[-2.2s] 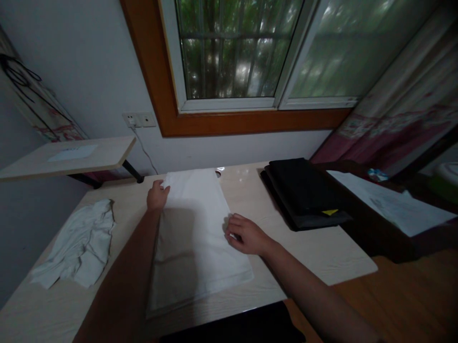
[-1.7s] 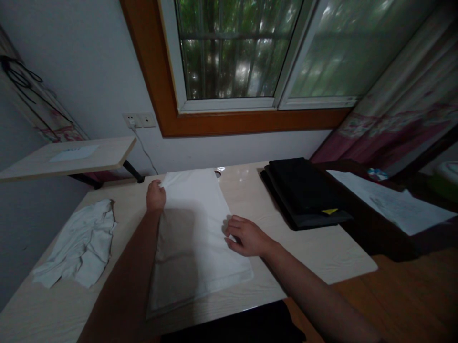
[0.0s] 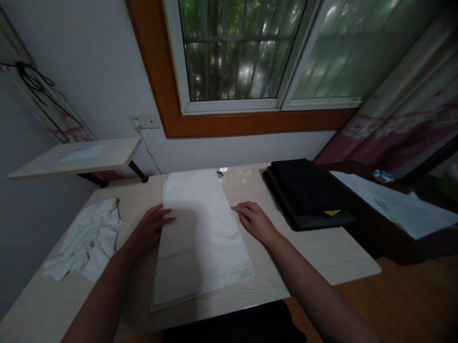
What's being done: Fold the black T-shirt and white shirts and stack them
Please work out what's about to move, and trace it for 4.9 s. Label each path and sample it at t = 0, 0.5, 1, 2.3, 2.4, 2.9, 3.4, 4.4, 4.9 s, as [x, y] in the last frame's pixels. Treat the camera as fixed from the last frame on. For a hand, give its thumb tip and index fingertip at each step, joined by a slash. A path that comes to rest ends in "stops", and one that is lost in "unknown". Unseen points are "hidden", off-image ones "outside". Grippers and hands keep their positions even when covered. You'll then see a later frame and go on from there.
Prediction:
folded white shirt: [200, 235] [201, 231] [200, 225] [205, 220] [204, 219] [204, 219] [206, 232] [206, 232] [207, 240]
left hand: [164, 226]/[174, 220] [172, 236]/[180, 226] [169, 232]/[175, 226] [170, 227]/[178, 223] [169, 222]/[176, 219] [171, 218]/[177, 214] [175, 232]/[178, 229] [175, 215]/[169, 203] [173, 224]/[175, 209]
right hand: [241, 215]/[232, 210] [236, 229]/[227, 223] [235, 228]/[229, 227] unknown

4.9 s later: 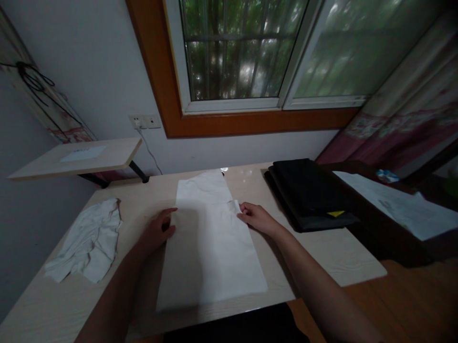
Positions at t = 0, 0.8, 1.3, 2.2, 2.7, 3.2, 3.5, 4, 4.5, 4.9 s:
folded white shirt: [208, 242] [209, 243] [209, 243] [211, 256] [211, 258] [205, 230] [204, 227] [206, 226] [210, 242] [208, 237]
left hand: [174, 226]/[176, 210] [173, 219]/[169, 204] [176, 219]/[172, 204] [175, 219]/[174, 208] [166, 219]/[165, 201] [172, 188]/[169, 182] [170, 183]/[167, 177] [179, 188]/[172, 180] [180, 196]/[176, 185] [177, 191]/[172, 184]
right hand: [238, 215]/[240, 216] [240, 211]/[237, 200] [241, 211]/[237, 201] [241, 216]/[235, 208] [244, 207]/[241, 197] [228, 179]/[226, 172] [230, 174]/[229, 168] [226, 178]/[227, 172] [235, 186]/[234, 180] [232, 181]/[230, 178]

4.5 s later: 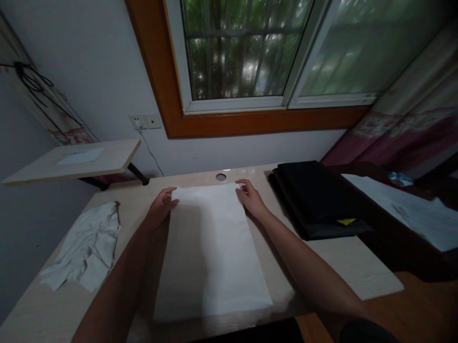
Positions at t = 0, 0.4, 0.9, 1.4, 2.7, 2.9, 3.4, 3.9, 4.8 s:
folded white shirt: [210, 250] [209, 244] [209, 245] [209, 245] [210, 248] [211, 247] [212, 243] [208, 209] [208, 210]
left hand: [179, 200]/[176, 189] [177, 195]/[172, 188] [194, 203]/[198, 192] [194, 211]/[193, 199] [192, 274]/[198, 250] [190, 277]/[195, 252] [190, 270]/[195, 247] [196, 230]/[197, 215] [191, 229]/[191, 214]
right hand: [238, 191]/[236, 184] [234, 184]/[232, 181] [228, 189]/[224, 181] [218, 203]/[219, 190] [226, 266]/[218, 241] [240, 261]/[234, 235] [238, 244]/[231, 225] [229, 203]/[222, 192] [233, 232]/[231, 212]

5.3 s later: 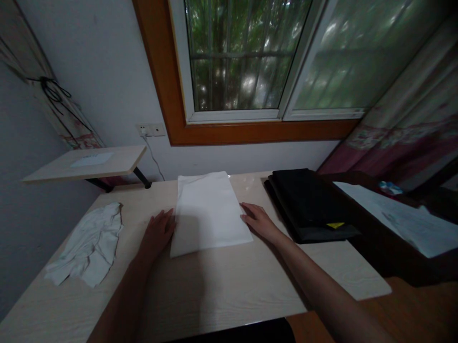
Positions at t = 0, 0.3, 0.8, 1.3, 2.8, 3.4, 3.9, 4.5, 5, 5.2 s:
folded white shirt: [208, 213] [208, 213] [211, 223] [210, 231] [210, 241] [211, 241] [209, 222] [205, 210] [205, 215] [205, 218]
left hand: [173, 223]/[173, 210] [178, 223]/[176, 209] [181, 228]/[182, 231] [180, 223]/[179, 215] [182, 228]/[176, 209] [184, 227]/[177, 210] [181, 203]/[173, 189] [177, 229]/[172, 206] [179, 219]/[168, 205] [181, 224]/[171, 205]
right hand: [243, 215]/[241, 204] [236, 209]/[236, 200] [241, 220]/[238, 206] [238, 213]/[236, 202] unknown

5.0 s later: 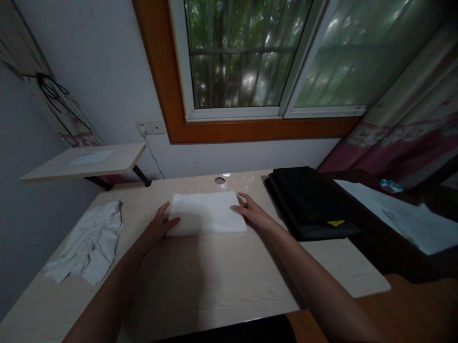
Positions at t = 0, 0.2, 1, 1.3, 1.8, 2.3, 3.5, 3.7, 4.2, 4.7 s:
folded white shirt: [205, 213] [205, 216] [206, 224] [206, 230] [205, 230] [207, 236] [208, 233] stops
left hand: [179, 217]/[169, 203] [181, 223]/[171, 203] [184, 217]/[178, 200] [183, 228]/[180, 205] [181, 225]/[178, 203] [180, 230]/[178, 206] [175, 215]/[179, 206] [173, 215]/[180, 205] [202, 228]/[205, 215] [195, 226]/[196, 213]
right hand: [234, 208]/[237, 196] [234, 210]/[236, 199] [232, 212]/[235, 197] [234, 219]/[231, 204] [235, 216]/[234, 198] [235, 219]/[230, 204] [237, 204]/[235, 197] [234, 205]/[228, 198] [210, 229]/[208, 213] [225, 226]/[225, 209]

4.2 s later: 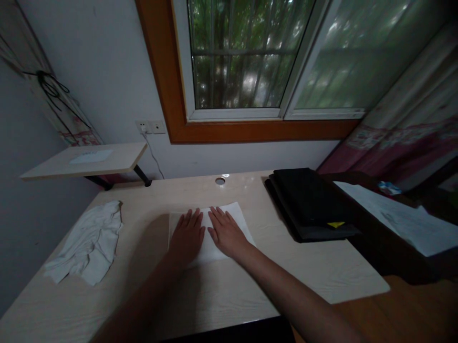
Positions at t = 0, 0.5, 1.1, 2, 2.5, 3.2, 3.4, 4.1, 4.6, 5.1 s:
left hand: [203, 228]/[205, 215] [195, 226]/[196, 213] [221, 250]/[225, 231] [203, 264]/[208, 238] [202, 260]/[206, 234] [189, 245]/[193, 227] [181, 240]/[185, 223] [187, 264]/[196, 242] [173, 260]/[188, 244] [172, 255]/[181, 241]
right hand: [210, 229]/[208, 213] [225, 226]/[225, 209] [231, 226]/[230, 209] [231, 225]/[231, 209] [233, 218]/[231, 205] [222, 230]/[221, 212] [235, 226]/[233, 210] [244, 254]/[236, 241] [253, 245]/[242, 239] [256, 231]/[249, 226]

